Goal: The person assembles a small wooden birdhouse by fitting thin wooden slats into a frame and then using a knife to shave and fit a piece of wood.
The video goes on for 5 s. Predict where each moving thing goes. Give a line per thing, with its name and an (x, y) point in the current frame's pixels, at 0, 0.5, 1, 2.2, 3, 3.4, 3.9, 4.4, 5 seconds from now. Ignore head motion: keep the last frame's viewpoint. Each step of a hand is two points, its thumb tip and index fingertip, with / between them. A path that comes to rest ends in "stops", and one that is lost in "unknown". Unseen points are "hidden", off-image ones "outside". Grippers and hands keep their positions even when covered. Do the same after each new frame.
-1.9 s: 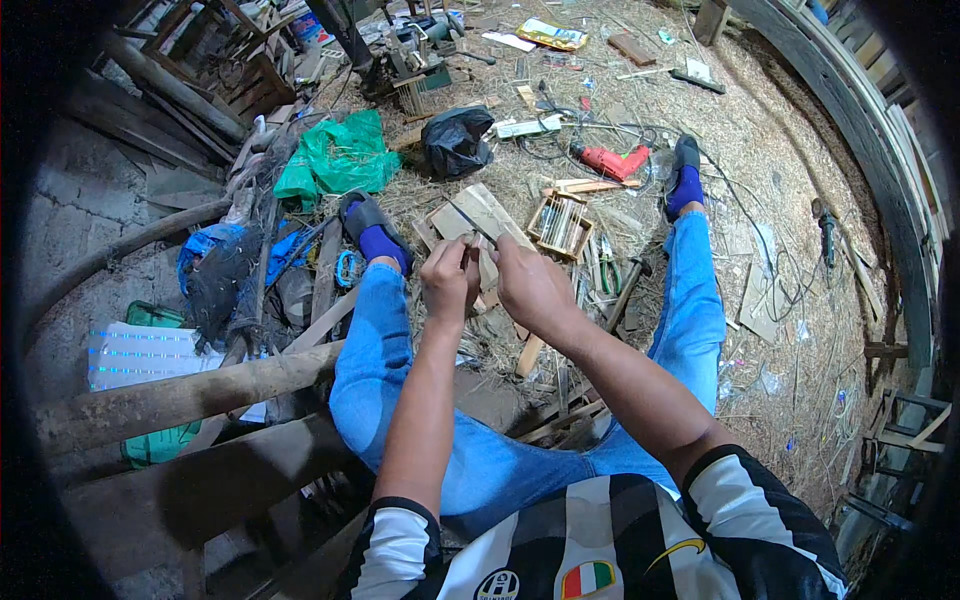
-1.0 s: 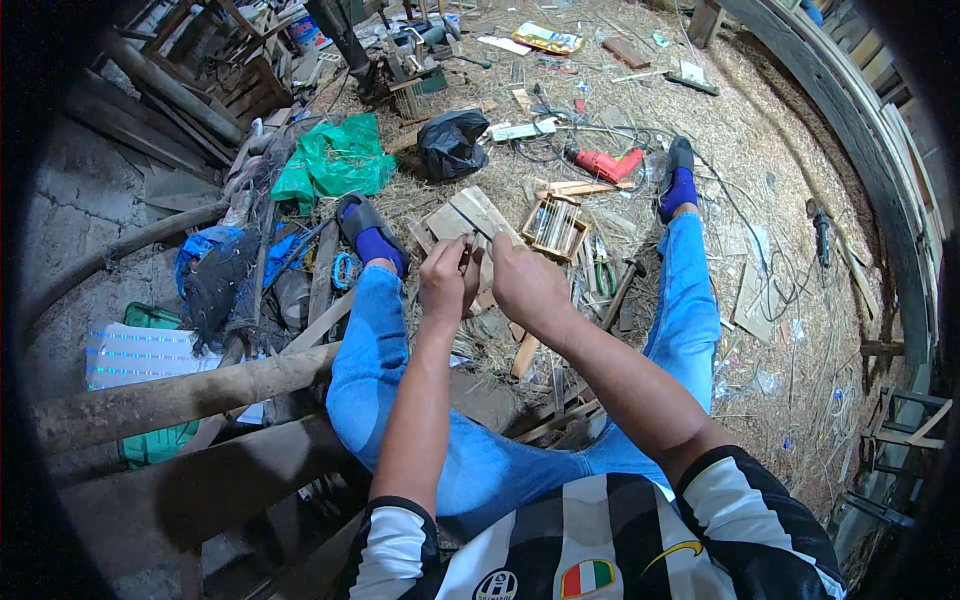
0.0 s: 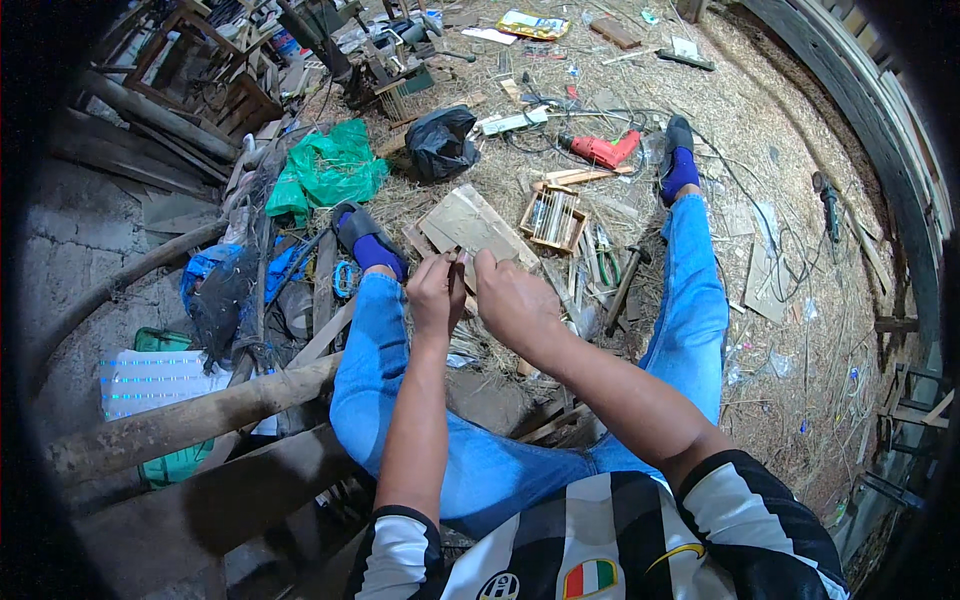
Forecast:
black-handled knife: (458, 258) (461, 276) (465, 295) (432, 310) (430, 287) (439, 284) hidden hidden hidden
pale wide bamboo slat: (470, 273) (469, 259) (469, 261) (453, 222) (465, 227) (464, 241) (412, 296) (397, 275) (404, 272)
left hand: (461, 260)/(457, 261) (429, 130)/(423, 108) (451, 273)/(463, 279) (427, 290)/(425, 314) (421, 272)/(428, 281) (432, 273)/(443, 277) (389, 271)/(391, 270) (386, 261)/(387, 270) (391, 257)/(390, 264)
right hand: (492, 281)/(496, 274) (495, 266)/(500, 261) (486, 277)/(494, 271) (463, 264)/(456, 249) (474, 245)/(485, 232) (478, 246)/(481, 235) (415, 291)/(419, 286) (432, 207)/(437, 205) (415, 177)/(423, 168)

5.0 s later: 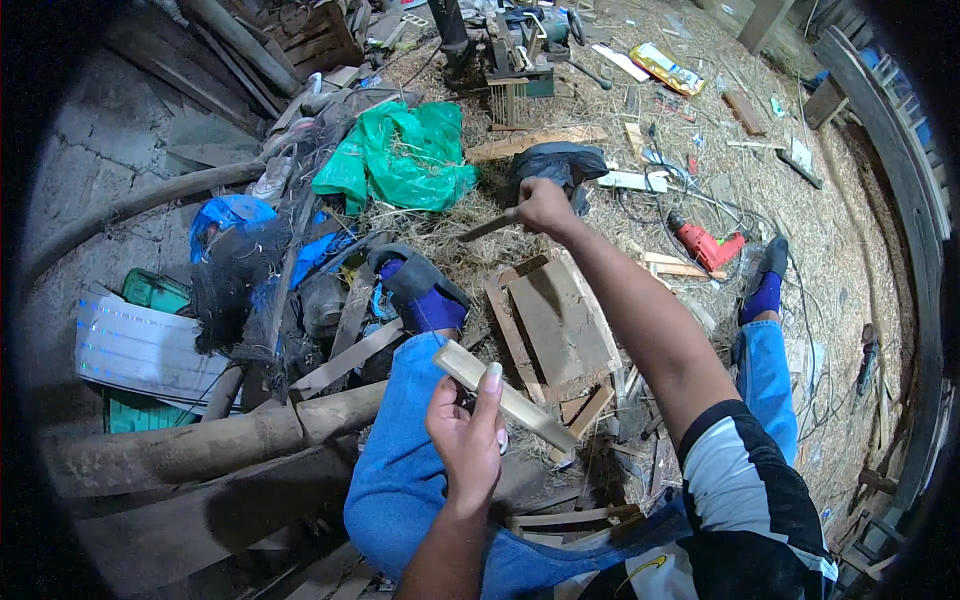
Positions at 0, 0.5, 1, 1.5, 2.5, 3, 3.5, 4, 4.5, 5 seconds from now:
black-handled knife: hidden hidden (490, 380) (506, 364) (538, 359) (538, 357) (545, 358) (552, 358) (563, 356) (566, 354)
pale wide bamboo slat: (506, 397) (505, 395) (525, 390) (579, 354) (553, 345) (557, 342) (564, 342) (565, 342) (561, 348) (564, 351)
dark narrow bamboo stick: (492, 225) (475, 158) (490, 165) stops
left hand: (493, 372)/(487, 377) (496, 370)/(488, 364) (522, 362)/(515, 361) (513, 358)/(525, 362) (542, 375)/(553, 364) (543, 375)/(549, 364) (548, 379)/(548, 370) (544, 378)/(547, 376) (556, 374)/(543, 375) (556, 371)/(543, 374)
right hand: (510, 214)/(521, 204) (491, 190)/(499, 174) (526, 364)/(515, 364) (569, 364)/(582, 350) (562, 353)/(558, 337) (567, 352)/(557, 334) (563, 347)/(570, 339) (569, 348)/(564, 330) (568, 354)/(558, 338) (568, 354)/(560, 339)

